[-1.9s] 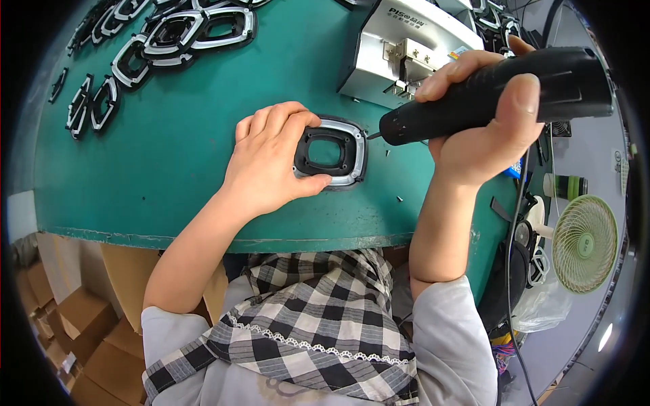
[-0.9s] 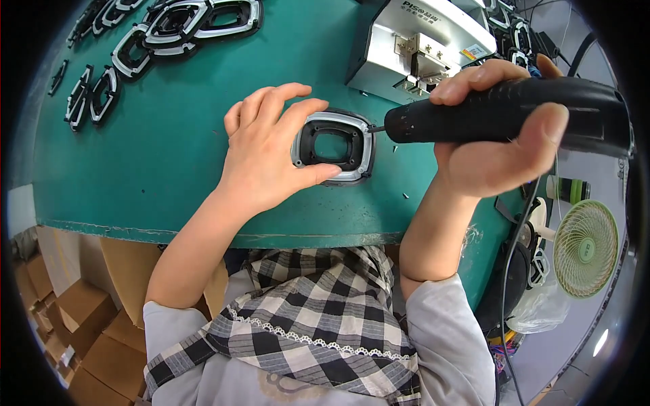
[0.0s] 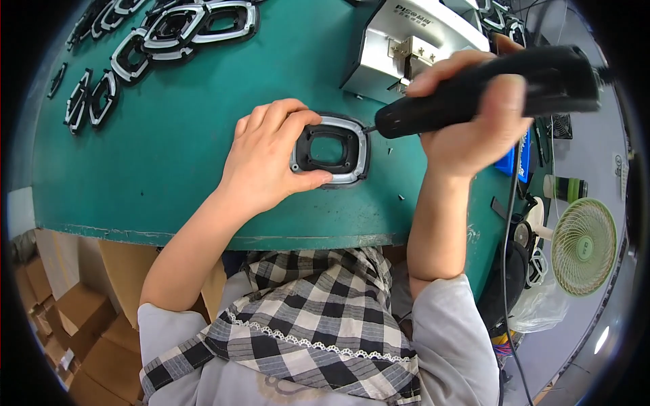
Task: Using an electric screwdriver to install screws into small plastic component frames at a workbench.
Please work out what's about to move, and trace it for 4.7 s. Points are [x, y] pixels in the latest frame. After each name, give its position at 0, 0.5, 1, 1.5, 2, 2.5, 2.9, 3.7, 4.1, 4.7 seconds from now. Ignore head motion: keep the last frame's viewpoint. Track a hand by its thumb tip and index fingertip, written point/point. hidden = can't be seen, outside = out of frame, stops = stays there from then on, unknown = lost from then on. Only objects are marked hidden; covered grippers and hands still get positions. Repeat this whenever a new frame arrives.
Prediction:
black electric screwdriver: [487, 95] [529, 76] [418, 98] [383, 100] [538, 62] [447, 66] [388, 42] [451, 89] [437, 101] [452, 103]
black and silver plastic frame: [328, 150] [331, 151] [329, 151] [329, 154] [332, 159] [335, 158] [335, 158] [130, 298] hidden hidden
left hand: [314, 177]/[312, 122] [315, 178]/[307, 116] [320, 172]/[309, 111] [323, 168]/[310, 106] [312, 187]/[310, 121] [321, 184]/[312, 117] [326, 182]/[310, 114] [118, 256]/[97, 223] outside [198, 19]/outside
right hand: [508, 80]/[492, 42] [585, 67]/[564, 29] [430, 103]/[401, 3] [350, 156]/[359, 18] [578, 41]/[563, 22] [486, 42]/outside [331, 40]/outside [512, 67]/[473, 32] [483, 94]/[452, 55] [492, 99]/[461, 61]

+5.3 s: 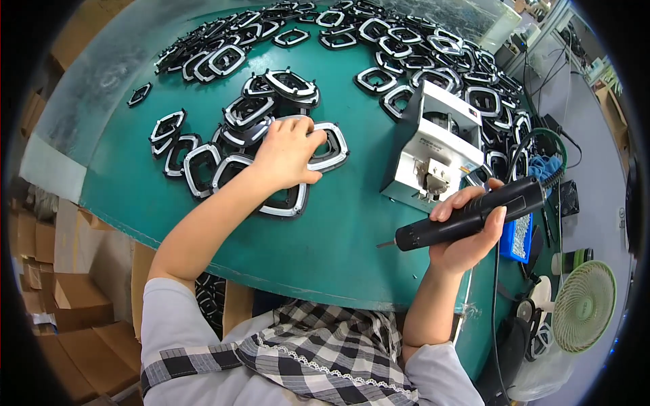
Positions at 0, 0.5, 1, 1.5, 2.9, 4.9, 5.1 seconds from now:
black electric screwdriver: [469, 216] [523, 192] [503, 174] [469, 236] [499, 177] [470, 200] [519, 195]
black and silver plastic frame: [323, 147] [363, 242] [363, 242] [365, 243] hidden [364, 243] [365, 243]
left hand: [312, 173]/[317, 143] [354, 273]/[366, 231] [354, 261]/[359, 221] [352, 260]/[364, 220] unknown
right hand: [505, 210]/[490, 177] [541, 184]/[550, 156] [500, 156]/[524, 141] [486, 246]/[486, 187] [512, 159]/[523, 136] [482, 206]/[475, 165] [553, 189]/[537, 154]

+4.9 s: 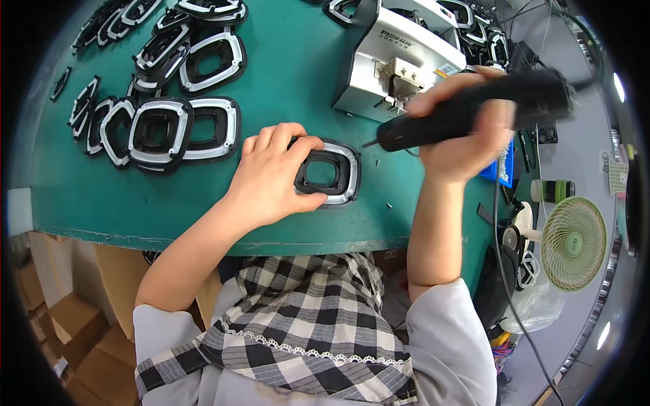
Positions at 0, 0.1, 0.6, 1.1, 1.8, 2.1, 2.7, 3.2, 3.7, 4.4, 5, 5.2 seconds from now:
black electric screwdriver: [472, 109] [532, 112] [489, 83] [365, 66] [512, 85] [508, 76] [368, 123] [387, 128] [433, 116] [519, 95] [482, 119] [464, 125]
black and silver plastic frame: [160, 130] [160, 130] [160, 130] [160, 130] [160, 130] [160, 130] [160, 130] [160, 130] [170, 121] [312, 172] [320, 175] [320, 174]
left hand: [313, 195]/[316, 144] [312, 197]/[316, 146] [305, 199]/[304, 138] [307, 200]/[299, 136] [304, 201]/[306, 138] [304, 201]/[305, 138] [311, 194]/[305, 133] [302, 199]/[297, 145] [173, 162]/[158, 120] [303, 197]/[313, 174] [307, 195]/[309, 145] [308, 194]/[310, 147]
right hand: [498, 117]/[472, 65] [583, 115]/[550, 69] [526, 54]/[502, 34] [331, 61]/[348, 19] [560, 70]/[527, 35] [534, 46]/[518, 32] [352, 145]/[359, 57] [476, 136]/[402, 54] [508, 106]/[458, 59] [565, 82]/[553, 53] [539, 115]/[494, 55] [504, 125]/[473, 65]

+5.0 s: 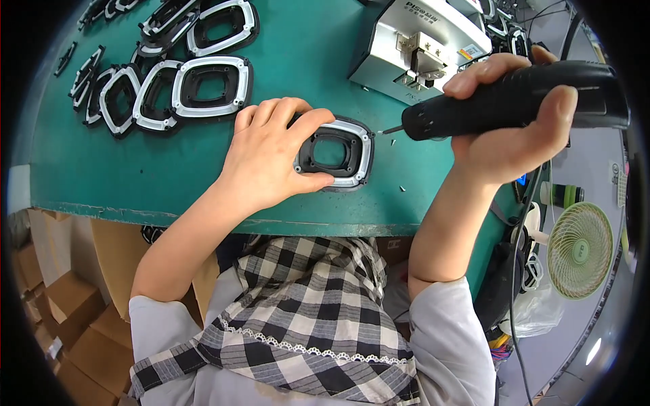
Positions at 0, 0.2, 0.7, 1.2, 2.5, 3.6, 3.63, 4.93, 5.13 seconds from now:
black electric screwdriver: [513, 101] [498, 104] [491, 101] [481, 103] [532, 77] [491, 157] [492, 147] [480, 70] [495, 74]
black and silver plastic frame: [333, 153] [333, 152] [333, 153] [333, 153] [335, 142] stops
left hand: [317, 176]/[323, 122] [318, 175]/[323, 123] [317, 175]/[322, 124] [328, 179]/[323, 124] [323, 171]/[325, 125] [330, 162]/[326, 107] [330, 163]/[326, 108] [329, 169]/[327, 111] [331, 169]/[324, 112]
right hand: [571, 102]/[524, 41] [543, 104]/[504, 48] [517, 94]/[487, 40] [512, 105]/[480, 45] [582, 79]/[543, 36] [495, 182]/[476, 81] [503, 173]/[480, 80] [456, 60]/[456, 32] [528, 53]/[500, 33]

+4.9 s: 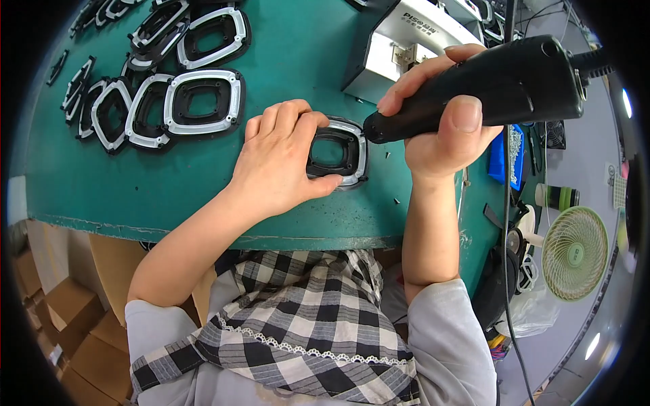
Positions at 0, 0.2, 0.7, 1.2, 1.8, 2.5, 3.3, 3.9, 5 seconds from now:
black electric screwdriver: [475, 93] [491, 93] [525, 83] [407, 31] [489, 64] [475, 93] [420, 94] [491, 113] [542, 92]
black and silver plastic frame: [203, 103] [203, 103] [203, 103] [203, 103] [203, 103] [203, 103] [203, 103] [210, 97] [314, 147]
left hand: [324, 178]/[321, 121] [326, 178]/[319, 122] [306, 178]/[299, 113] [316, 179]/[301, 115] [312, 179]/[305, 114] [315, 176]/[305, 112] [305, 170]/[289, 119] [205, 130]/[210, 64] [310, 180]/[310, 115]
right hand: [450, 88]/[453, 48] [528, 76]/[499, 47] [586, 75]/[552, 38] outside [553, 43]/outside [552, 91]/[484, 21] [516, 88]/[430, 6] [566, 117]/[518, 55] [583, 89]/[555, 48]

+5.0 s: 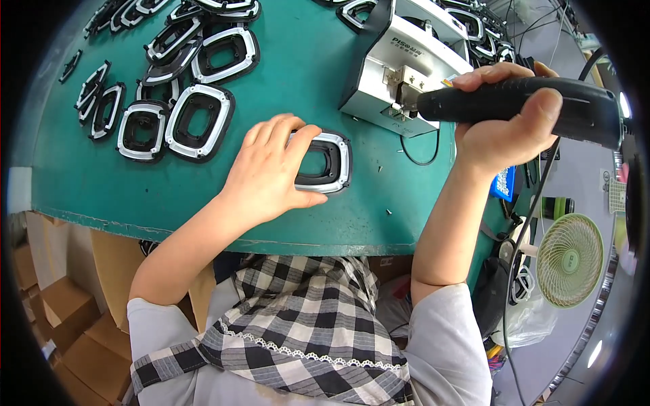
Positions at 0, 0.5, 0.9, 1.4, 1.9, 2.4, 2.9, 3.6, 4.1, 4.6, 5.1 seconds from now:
black electric screwdriver: [518, 104] [481, 135] [475, 161] [465, 158] [453, 167] [452, 172] [498, 137] [473, 112] [447, 106] [447, 103] [514, 96]
left hand: [310, 192]/[313, 132] [316, 185]/[312, 137] [335, 182]/[332, 167] [344, 202]/[336, 156] [303, 182]/[305, 133] [304, 184]/[305, 133] [307, 184]/[303, 134] [307, 185]/[302, 133] [305, 189]/[304, 136] [307, 186]/[302, 135] [302, 190]/[299, 137]
right hand: [553, 95]/[533, 61] [554, 151]/[507, 75] [565, 203]/[534, 98] [553, 192]/[508, 91] [466, 184]/[458, 105] [448, 195]/[449, 106] [544, 136]/[516, 87] [499, 90]/[486, 61] [431, 108]/[425, 69] [426, 111]/[417, 64] [552, 79]/[538, 57]

